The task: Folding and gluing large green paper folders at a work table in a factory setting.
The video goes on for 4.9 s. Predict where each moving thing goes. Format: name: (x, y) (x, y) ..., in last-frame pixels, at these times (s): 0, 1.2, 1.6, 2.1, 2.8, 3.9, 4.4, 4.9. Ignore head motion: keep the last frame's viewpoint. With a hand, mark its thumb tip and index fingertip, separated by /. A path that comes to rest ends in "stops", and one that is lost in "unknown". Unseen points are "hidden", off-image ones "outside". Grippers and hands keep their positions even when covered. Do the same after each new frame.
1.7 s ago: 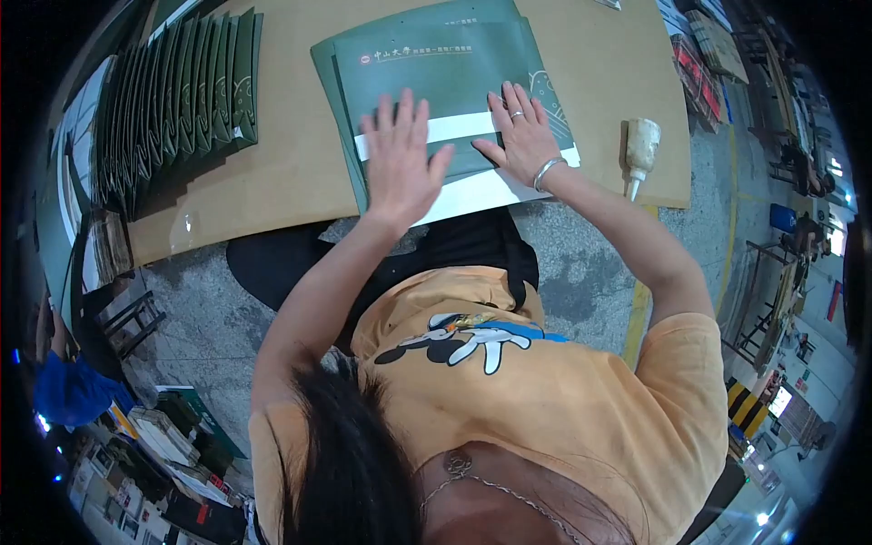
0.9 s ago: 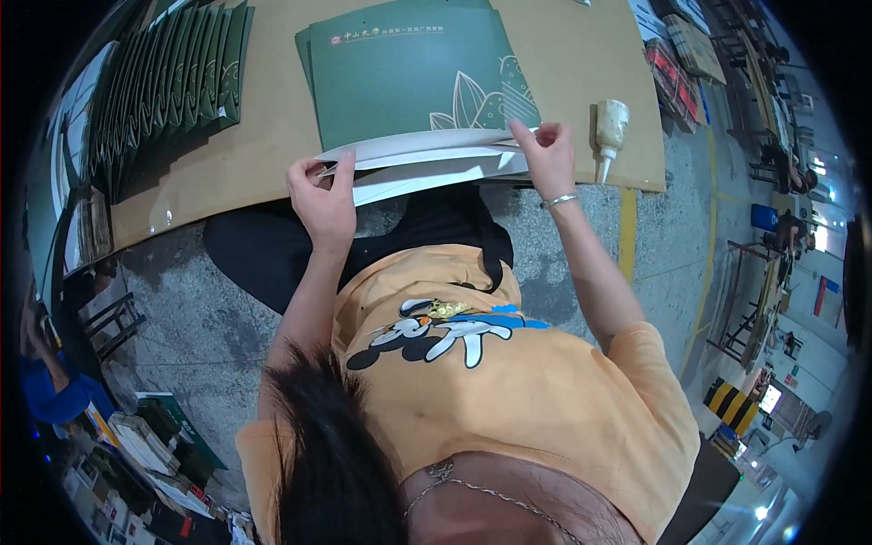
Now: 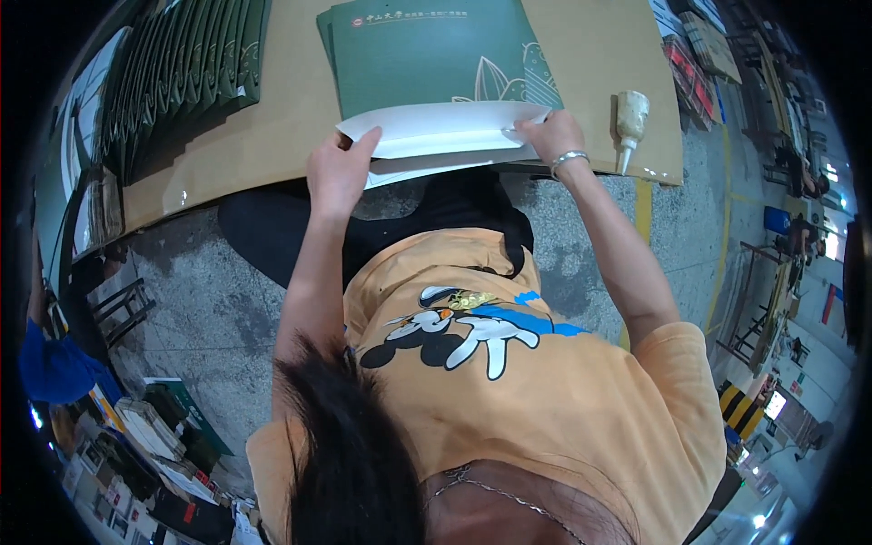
left hand: (377, 130)/(359, 140) (345, 142)/(338, 145) (351, 145)/(345, 146) (354, 147)/(348, 146) (409, 104)/(349, 78) (369, 117)/(373, 88) (360, 105)/(362, 102) (361, 121)/(366, 113)
right hand: (520, 126)/(538, 130) (522, 125)/(530, 127) (518, 137)/(530, 132) (523, 132)/(526, 138) (491, 108)/(523, 75) (499, 101)/(503, 72) (524, 102)/(513, 93) (519, 100)/(510, 97)

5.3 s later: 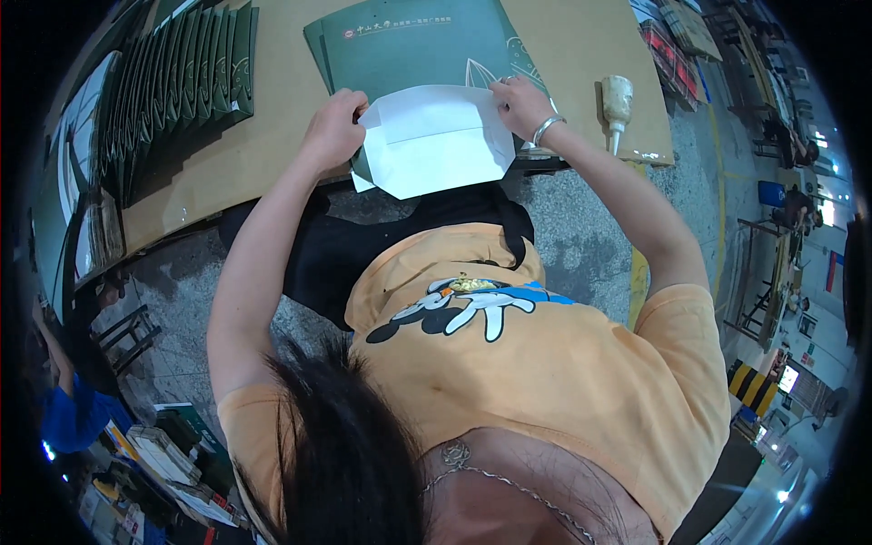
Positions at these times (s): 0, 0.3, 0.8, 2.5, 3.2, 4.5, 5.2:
green paper folder bag: (422, 87) (426, 91) (428, 98) (421, 84) (434, 85) (425, 94) (420, 111)
glue squeeze bottle: (617, 105) (617, 105) (617, 105) (617, 105) (619, 106) (390, 71) (413, 75)
left hand: (358, 120)/(363, 109) (362, 131)/(366, 118) (395, 181)/(372, 144) (376, 153)/(364, 144) (374, 151)/(362, 113) (377, 166)/(359, 121) (362, 167)/(361, 115)
right hand: (503, 100)/(494, 95) (495, 116)/(494, 98) (495, 147)/(486, 115) (494, 125)/(522, 99) (603, 96)/(620, 102) (378, 99)/(392, 65) (398, 102)/(413, 79)

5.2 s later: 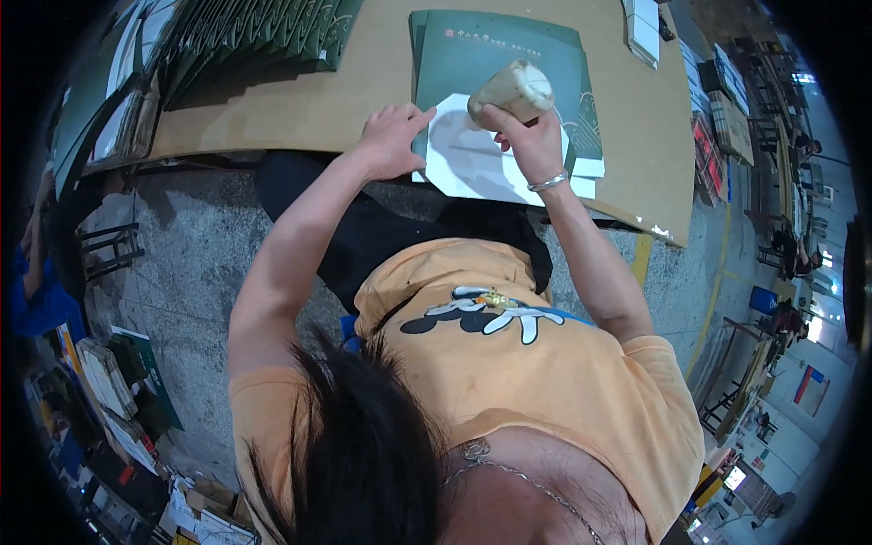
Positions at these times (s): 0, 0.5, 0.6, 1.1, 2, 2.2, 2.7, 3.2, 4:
green paper folder bag: (488, 128) (515, 114) (521, 111) (496, 87) (500, 105) stops
glue squeeze bottle: (512, 94) (478, 114) (479, 117) (494, 133) (546, 153) (565, 160) (595, 176) (619, 175) (644, 159)
right hand: (482, 112)/(498, 97) (455, 135)/(469, 115) (457, 138)/(472, 114) (475, 149)/(485, 138) (523, 163)/(529, 161) (541, 168)/(548, 166) (570, 178)/(575, 180) (595, 173)/(598, 176) (623, 150)/(622, 153)

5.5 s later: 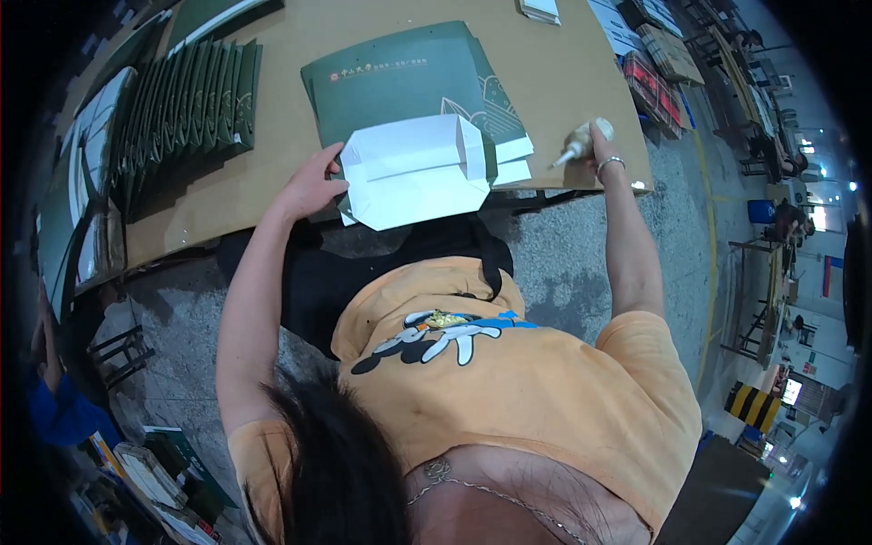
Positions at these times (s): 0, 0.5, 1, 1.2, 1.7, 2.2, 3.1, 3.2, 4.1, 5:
green paper folder bag: (402, 129) (401, 128) (405, 122) (405, 124) (406, 114) (405, 122) (378, 61) (365, 55) (259, 93) (259, 93)
green paper folder bag: (499, 109) (499, 109) (499, 109) (499, 109) (499, 109) (499, 109) (499, 109) (499, 109) (413, 119) (395, 84)
left hand: (345, 186)/(342, 149) (338, 171)/(342, 159) (361, 231)/(354, 187) (375, 230)/(356, 188) (374, 185)/(363, 175) (393, 178)/(371, 162) (294, 109)/(287, 91) (279, 113)/(273, 101) (386, 167)/(347, 137) (390, 126)/(282, 93)
right hand: (588, 121)/(591, 142) (476, 150)/(470, 137) (496, 205)/(479, 162) (483, 203)/(479, 163) (462, 172)/(477, 155) (457, 172)/(484, 146) (465, 73)/(474, 23) (452, 59)/(460, 12) (345, 58)/(355, 43) outside

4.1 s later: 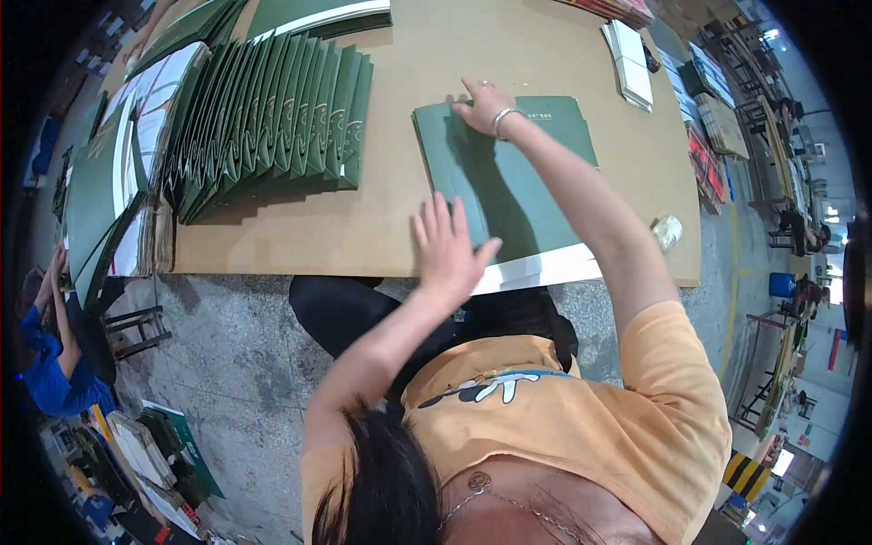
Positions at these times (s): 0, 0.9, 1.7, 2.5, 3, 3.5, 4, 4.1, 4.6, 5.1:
green paper folder bag: (515, 193) (543, 188) (542, 235) (545, 246) (545, 253) (541, 260) (538, 255) (537, 250) (523, 232) (518, 219)
left hand: (483, 238)/(449, 198) (527, 227)/(425, 161) (520, 226)/(457, 160) (482, 201)/(467, 186) (484, 212)/(469, 210) (472, 297)/(457, 307) (517, 206)/(501, 179) (517, 204)/(495, 173) (502, 195)/(471, 165) (493, 183)/(461, 153)
right hand: (451, 106)/(460, 89) (525, 40)/(516, 48) (513, 94)/(514, 97) (476, 146)/(466, 140) (469, 161)/(489, 123) (466, 158)/(497, 120) (472, 148)/(498, 119) (507, 116)/(522, 109) (561, 141)/(569, 149) (586, 258)/(589, 259)

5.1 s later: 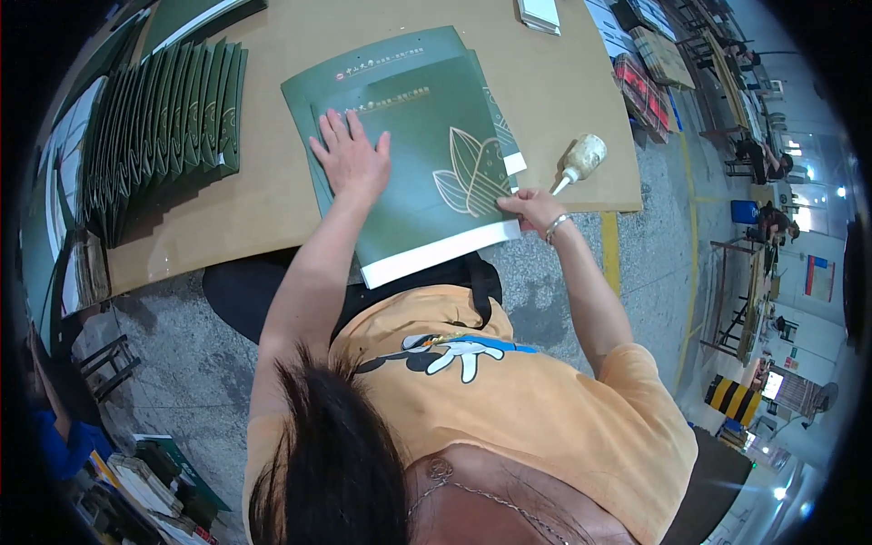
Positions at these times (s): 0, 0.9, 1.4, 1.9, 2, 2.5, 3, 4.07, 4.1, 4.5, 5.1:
green paper folder bag: (416, 166) (400, 164) (393, 159) (395, 163) (401, 167) (406, 161) (406, 173) (405, 158) (407, 154) (401, 152) (394, 139)
left hand: (379, 133)/(342, 111) (363, 124)/(327, 102) (339, 148)/(324, 123) (340, 260)/(346, 228) (339, 269)/(350, 238) (352, 248)/(347, 237) (344, 263)/(341, 237) (344, 235)/(331, 196) (345, 229)/(329, 191) (353, 199)/(354, 169) (437, 200)/(414, 154)
right hand: (498, 194)/(504, 196) (455, 191)/(473, 154) unknown

